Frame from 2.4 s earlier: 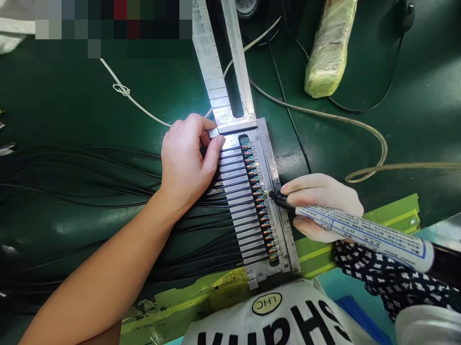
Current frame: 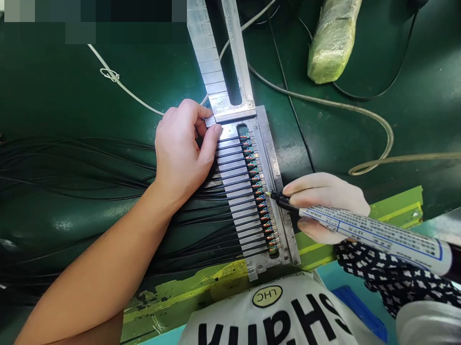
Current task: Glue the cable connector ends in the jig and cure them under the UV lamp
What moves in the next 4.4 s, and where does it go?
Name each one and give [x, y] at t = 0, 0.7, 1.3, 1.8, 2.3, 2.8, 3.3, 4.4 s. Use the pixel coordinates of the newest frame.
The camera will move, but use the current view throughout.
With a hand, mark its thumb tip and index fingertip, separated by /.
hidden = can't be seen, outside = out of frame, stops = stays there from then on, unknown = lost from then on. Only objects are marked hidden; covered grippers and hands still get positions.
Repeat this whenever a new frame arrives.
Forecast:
black glue dispenser syringe with white label: [375, 235] [387, 259] [378, 253] [380, 255] [377, 250] [378, 253] [375, 267] [380, 268]
right hand: [293, 224]/[292, 206] [299, 237]/[297, 222] [297, 236]/[295, 221] [299, 233]/[296, 222] [295, 233]/[295, 218] [296, 235]/[296, 219] [296, 246]/[297, 231] [299, 244]/[300, 230]

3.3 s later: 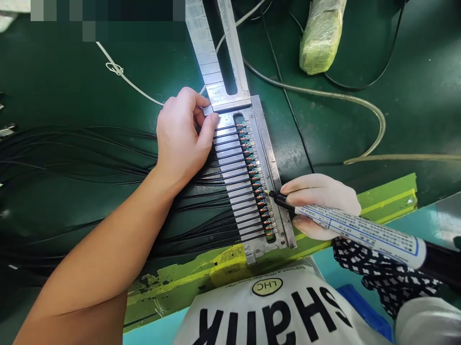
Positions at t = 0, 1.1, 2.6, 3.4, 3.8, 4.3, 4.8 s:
black glue dispenser syringe with white label: [360, 231] [364, 230] [367, 241] [365, 239] [375, 249] [367, 250] [370, 253]
left hand: [221, 119]/[211, 112] [219, 119]/[212, 111] [220, 122]/[218, 108] [223, 129]/[218, 108] [225, 122]/[213, 110] [225, 130]/[216, 110] [227, 132]/[217, 110]
right hand: [289, 221]/[288, 205] [292, 219]/[291, 203] [298, 222]/[292, 214] [292, 227]/[292, 212] [299, 228]/[297, 220] [297, 230]/[294, 222] [300, 234]/[295, 225]

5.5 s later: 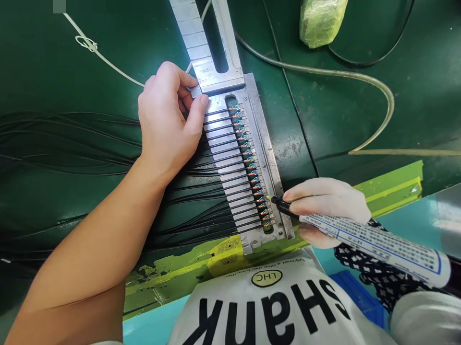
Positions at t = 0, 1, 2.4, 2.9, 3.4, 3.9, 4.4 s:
black glue dispenser syringe with white label: [375, 242] [387, 263] [376, 256] [373, 254] [373, 270] stops
right hand: [298, 221]/[291, 214] [304, 237]/[300, 227] [299, 231]/[293, 222] [295, 230]/[292, 222] [300, 247]/[296, 237] stops

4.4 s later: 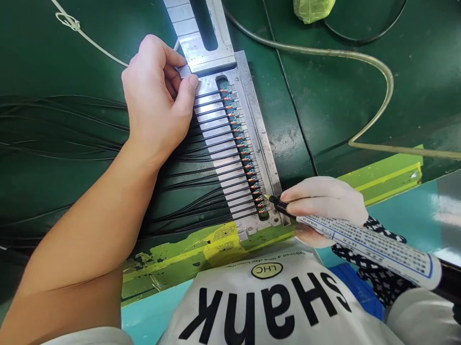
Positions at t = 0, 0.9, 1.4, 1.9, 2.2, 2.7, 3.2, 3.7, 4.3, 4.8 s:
black glue dispenser syringe with white label: [369, 244] [367, 240] [371, 247] [369, 257] [369, 258] [373, 257] [371, 255] [369, 254] [370, 256] [372, 258]
left hand: [198, 91]/[194, 67] [196, 86]/[195, 66] [200, 90]/[194, 69] [200, 91]/[189, 71] [204, 90]/[188, 72] [207, 89]/[188, 72] [201, 92]/[188, 70] [201, 90]/[187, 73] [204, 86]/[190, 71] [211, 86]/[188, 70]
right hand: [292, 228]/[289, 216] [289, 224]/[287, 211] [294, 232]/[292, 215] [296, 235]/[291, 223] [294, 240]/[293, 225] [299, 240]/[293, 226] [296, 237]/[292, 223] [298, 231]/[291, 221] [300, 236]/[292, 225] [299, 239]/[293, 225]

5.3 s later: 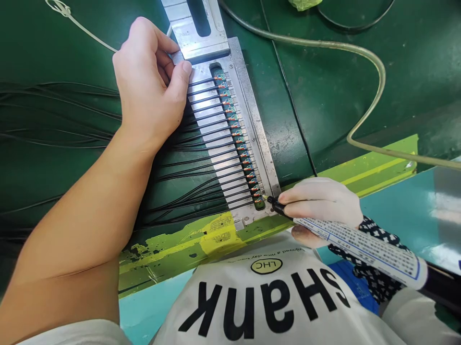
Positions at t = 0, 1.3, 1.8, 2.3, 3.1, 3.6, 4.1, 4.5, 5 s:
black glue dispenser syringe with white label: [360, 245] [365, 247] [365, 243] [363, 240] [365, 244] [366, 244] [369, 265] [362, 258] [367, 261]
right hand: [292, 228]/[286, 215] [294, 225]/[289, 218] [295, 225]/[287, 216] [295, 223]/[288, 212] [299, 227]/[287, 216] [298, 226]/[288, 216] [297, 240]/[291, 229] [295, 235]/[289, 224] [300, 237]/[291, 227]

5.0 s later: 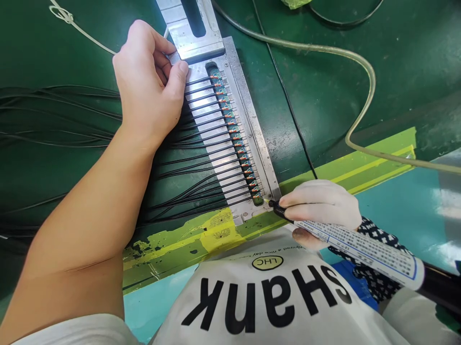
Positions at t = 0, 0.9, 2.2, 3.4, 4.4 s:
tape-wrapped yellowish sleeve: [296, 3] [296, 3] [296, 3] [296, 3] [227, 133]
left hand: [189, 74]/[181, 58] [186, 76]/[180, 59] [188, 70]/[176, 55] [185, 58]/[170, 32] [180, 201]/[171, 148]

